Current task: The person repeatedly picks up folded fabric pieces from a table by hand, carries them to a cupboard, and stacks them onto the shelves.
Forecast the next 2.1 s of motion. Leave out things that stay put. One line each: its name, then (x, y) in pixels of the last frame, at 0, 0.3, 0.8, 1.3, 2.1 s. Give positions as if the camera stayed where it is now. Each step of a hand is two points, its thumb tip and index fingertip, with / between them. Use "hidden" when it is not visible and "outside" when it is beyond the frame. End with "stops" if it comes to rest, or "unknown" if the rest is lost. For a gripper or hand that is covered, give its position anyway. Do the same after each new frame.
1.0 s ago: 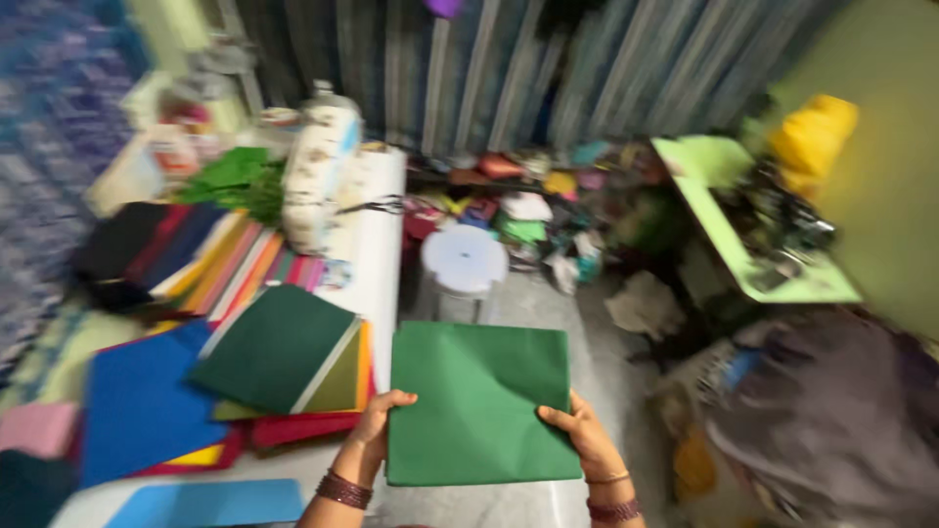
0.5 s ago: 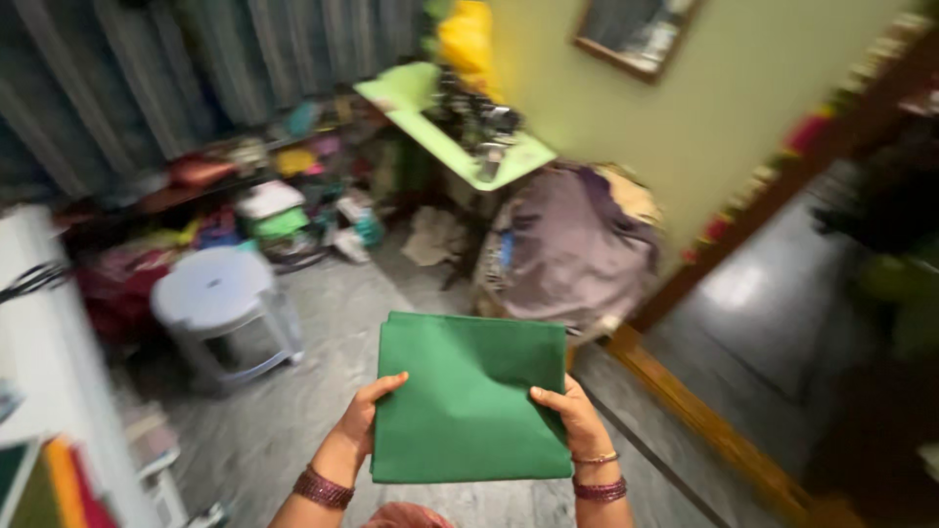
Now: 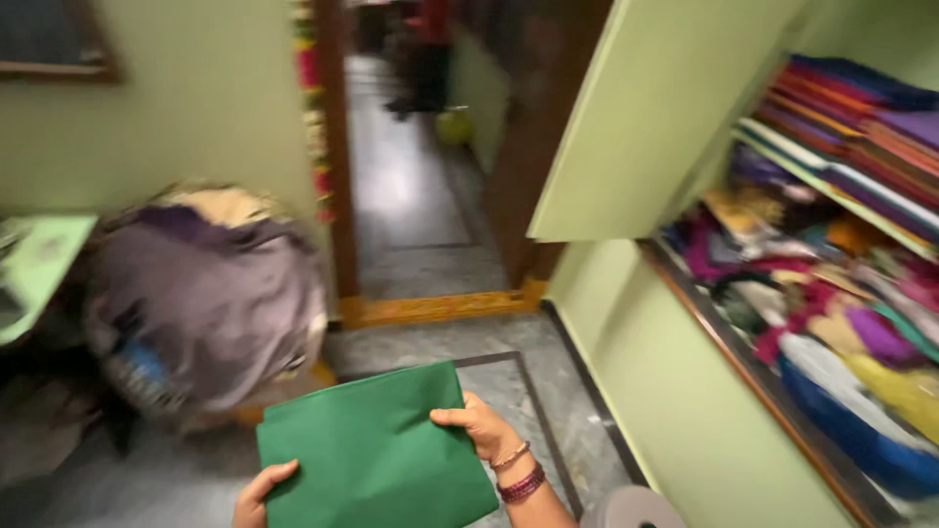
folded green fabric: (374, 452) (437, 408) (506, 396) (620, 362) (742, 326)
left hand: (289, 467)/(315, 455) (363, 395)/(384, 391) (457, 359)/(477, 364) (562, 335)/(582, 343) (701, 268)/(721, 282)
right hand: (437, 413)/(423, 404) (494, 395)/(484, 383) (558, 409)/(559, 391) (682, 385)/(688, 368) (794, 382)/(811, 370)

